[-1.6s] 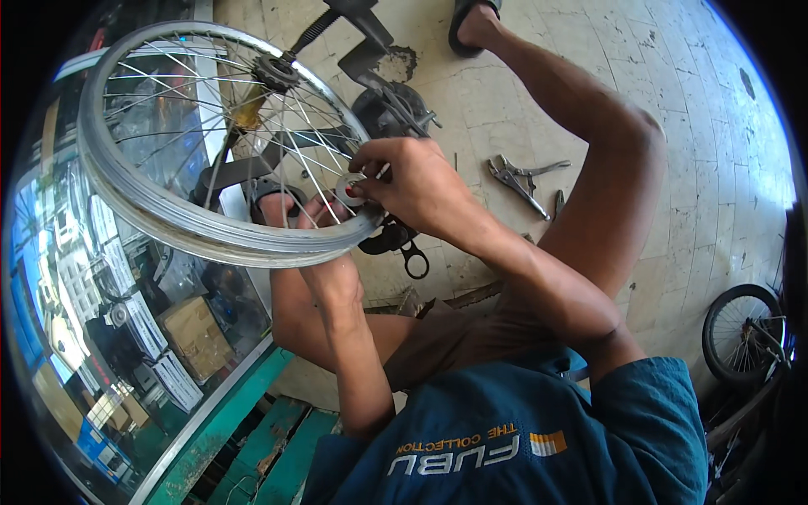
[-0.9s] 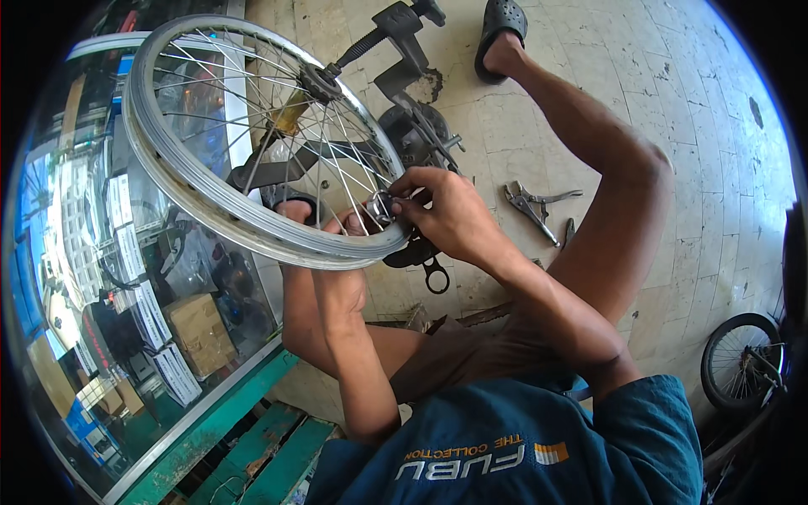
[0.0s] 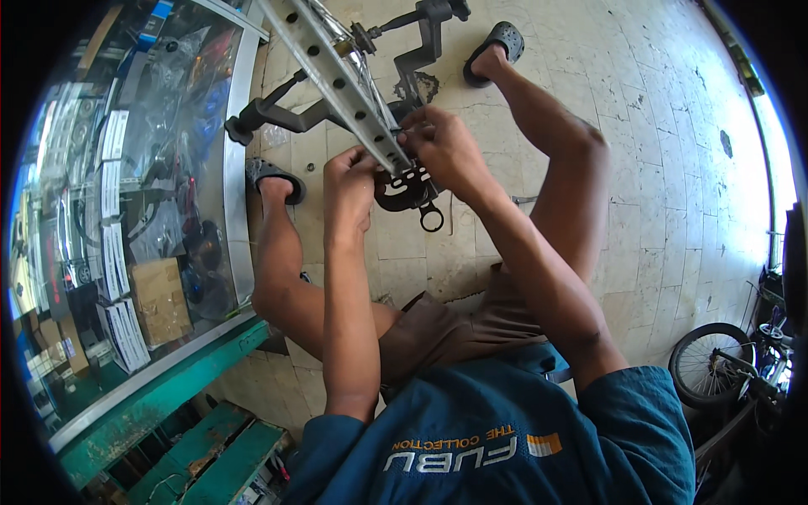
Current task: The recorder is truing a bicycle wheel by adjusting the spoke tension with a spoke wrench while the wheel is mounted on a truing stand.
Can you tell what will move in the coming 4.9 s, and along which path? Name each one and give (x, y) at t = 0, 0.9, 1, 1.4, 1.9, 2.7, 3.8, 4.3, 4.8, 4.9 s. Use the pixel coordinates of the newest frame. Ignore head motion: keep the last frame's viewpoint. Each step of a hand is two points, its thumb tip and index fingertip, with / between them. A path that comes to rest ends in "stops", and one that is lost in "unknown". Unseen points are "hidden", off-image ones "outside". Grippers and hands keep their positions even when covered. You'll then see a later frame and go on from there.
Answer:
silver spoked bicycle wheel: (338, 61) (328, 59) (326, 60) (315, 64) (302, 74) (325, 61) (324, 62) (328, 58) (320, 62) (319, 61)
round metal spoke wrench: (399, 136) (394, 146) (388, 148) (373, 153) (393, 146) (392, 147) (390, 142) (391, 142) (385, 143) (382, 143)
left hand: (385, 150)/(391, 152) (367, 153)/(374, 156) (365, 153)/(374, 153) (357, 172)/(353, 148) (374, 164)/(356, 150) (378, 140)/(364, 119) (383, 146)/(375, 129) (393, 144)/(391, 130) (370, 148)/(332, 129) (373, 150)/(380, 140)
right hand: (409, 142)/(404, 135) (403, 148)/(403, 154) (403, 152)/(403, 158) (406, 163)/(408, 165) (413, 144)/(406, 140) (410, 148)/(406, 144) (406, 137)/(399, 133) (400, 140)/(401, 134) (395, 140)/(399, 139) (391, 140)/(395, 138)

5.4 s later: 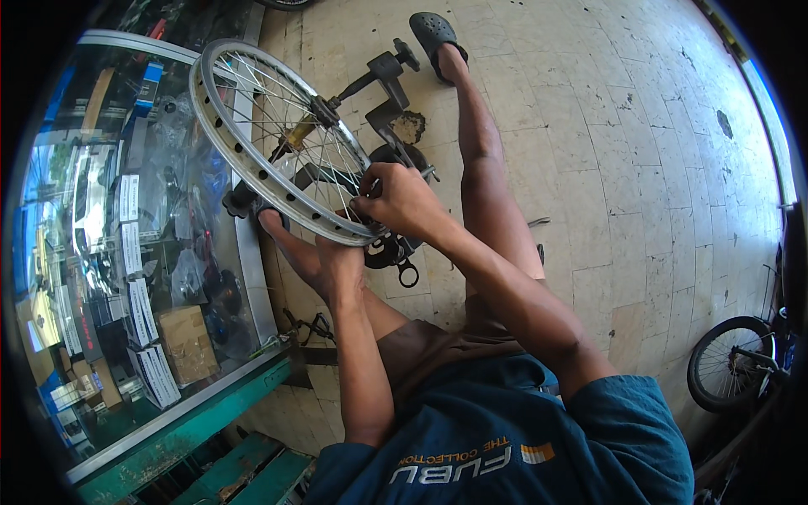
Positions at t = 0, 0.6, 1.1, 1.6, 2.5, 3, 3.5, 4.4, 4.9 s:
left hand: (348, 216)/(306, 202) (348, 218)/(322, 204) (347, 221)/(337, 208) (356, 220)/(344, 208) (339, 219)/(335, 210) (355, 216)/(330, 205) (341, 217)/(295, 207) (363, 215)/(350, 203) (348, 219)/(330, 206)
right hand: (365, 203)/(370, 199) (366, 205)/(364, 199) (366, 204)/(363, 200) (383, 208)/(379, 204) (375, 210)/(374, 209) (383, 203)/(378, 197) (382, 206)/(375, 198) stops

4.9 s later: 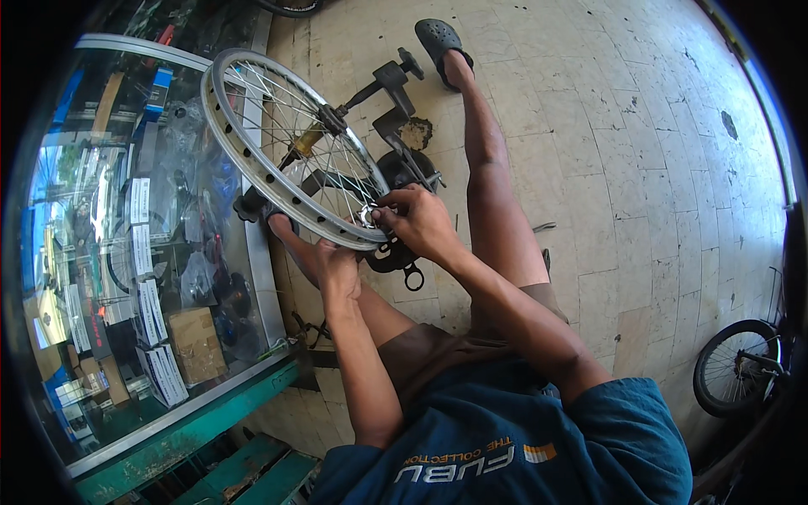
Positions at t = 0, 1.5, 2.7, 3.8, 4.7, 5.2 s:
left hand: (356, 225)/(338, 212) (360, 218)/(351, 206) (346, 225)/(314, 211) (352, 221)/(311, 210) (352, 226)/(340, 214) (350, 224)/(337, 217)

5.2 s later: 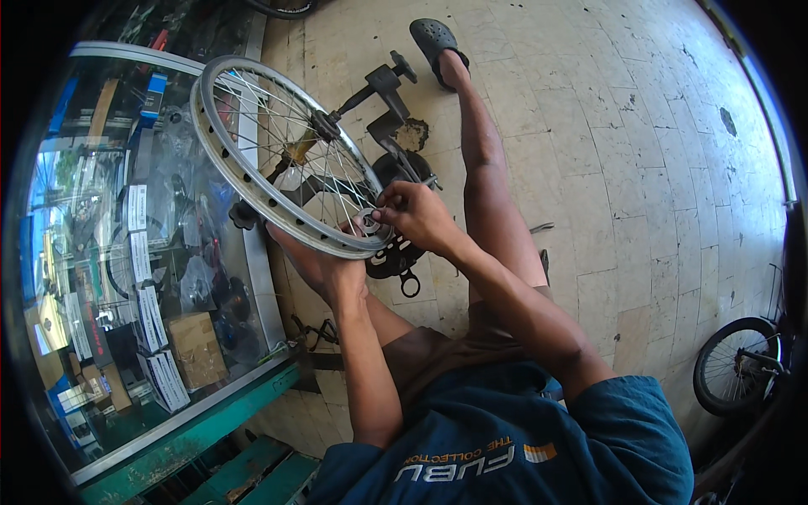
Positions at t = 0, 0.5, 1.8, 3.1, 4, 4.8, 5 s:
left hand: (347, 228)/(334, 220) (343, 225)/(336, 217) (358, 224)/(357, 212) (374, 222)/(360, 218) (372, 221)/(367, 212) (349, 231)/(329, 211) (355, 229)/(351, 215)
right hand: (376, 214)/(380, 215) (378, 217)/(378, 223) (384, 217)/(380, 221) (385, 215)/(380, 215) (388, 225)/(381, 227) (387, 217)/(383, 213) (387, 217)/(382, 214)

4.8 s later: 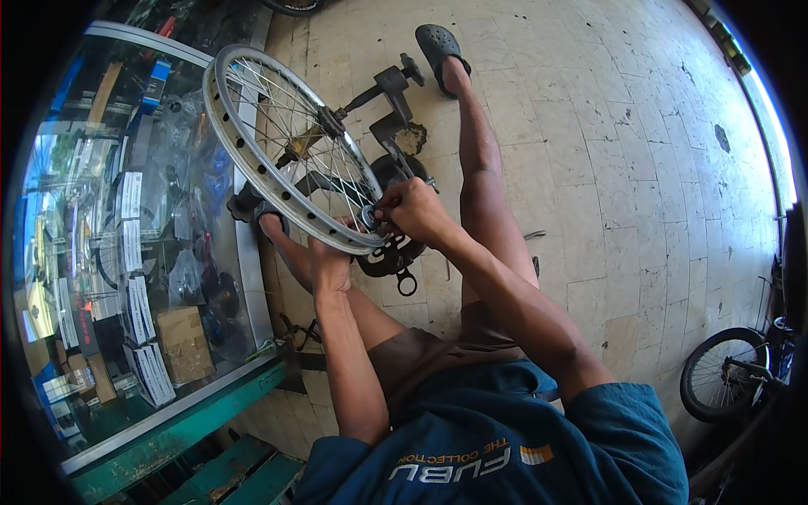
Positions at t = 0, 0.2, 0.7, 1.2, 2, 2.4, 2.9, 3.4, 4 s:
silver spoked bicycle wheel: (298, 146) (299, 146) (299, 147) (297, 149) (329, 162) (347, 161) (350, 146) (340, 150) (337, 153)
round metal spoke wrench: (371, 217) (373, 215) (379, 202) (369, 211) hidden hidden hidden hidden hidden
left hand: (347, 229)/(328, 209) (353, 228)/(350, 214) (349, 225)/(354, 220) (352, 220)/(335, 203) (365, 215)/(370, 207) (368, 213)/(371, 202) (377, 212)/(376, 202) (379, 214)/(379, 213) (365, 226)/(369, 213)
right hand: (386, 217)/(381, 214) (386, 217)/(381, 214) (388, 203)/(385, 197) (375, 210)/(377, 203) (384, 201)/(384, 198) (382, 202)/(384, 200) (384, 202)/(389, 200) (385, 202)/(390, 202) (387, 204)/(385, 207)

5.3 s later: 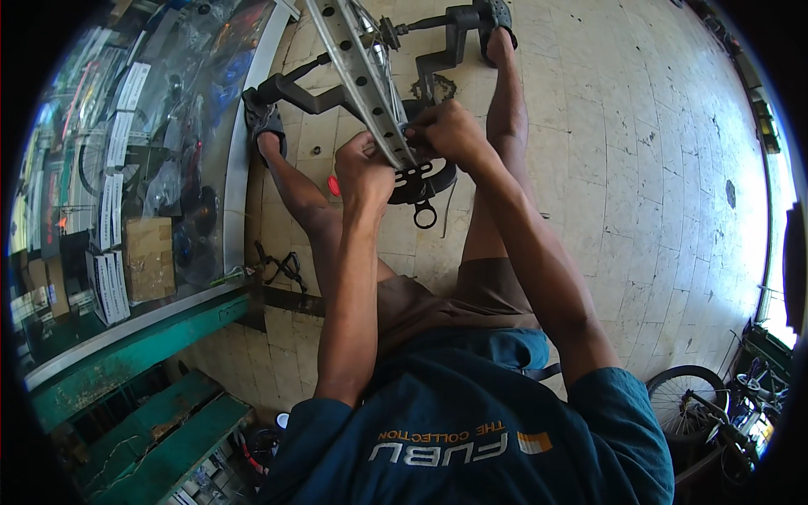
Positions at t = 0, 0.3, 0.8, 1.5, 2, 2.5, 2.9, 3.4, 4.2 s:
silver spoked bicycle wheel: (361, 66) (354, 60) (350, 57) (353, 57) (345, 52) (344, 51) stops
left hand: (396, 146)/(398, 142) (384, 159)/(393, 152) (388, 145)/(396, 137) (393, 147)/(399, 137) (387, 143)/(390, 144) (394, 128)/(392, 137) (400, 133)/(397, 139) (401, 136)/(396, 142) (389, 147)/(387, 139)

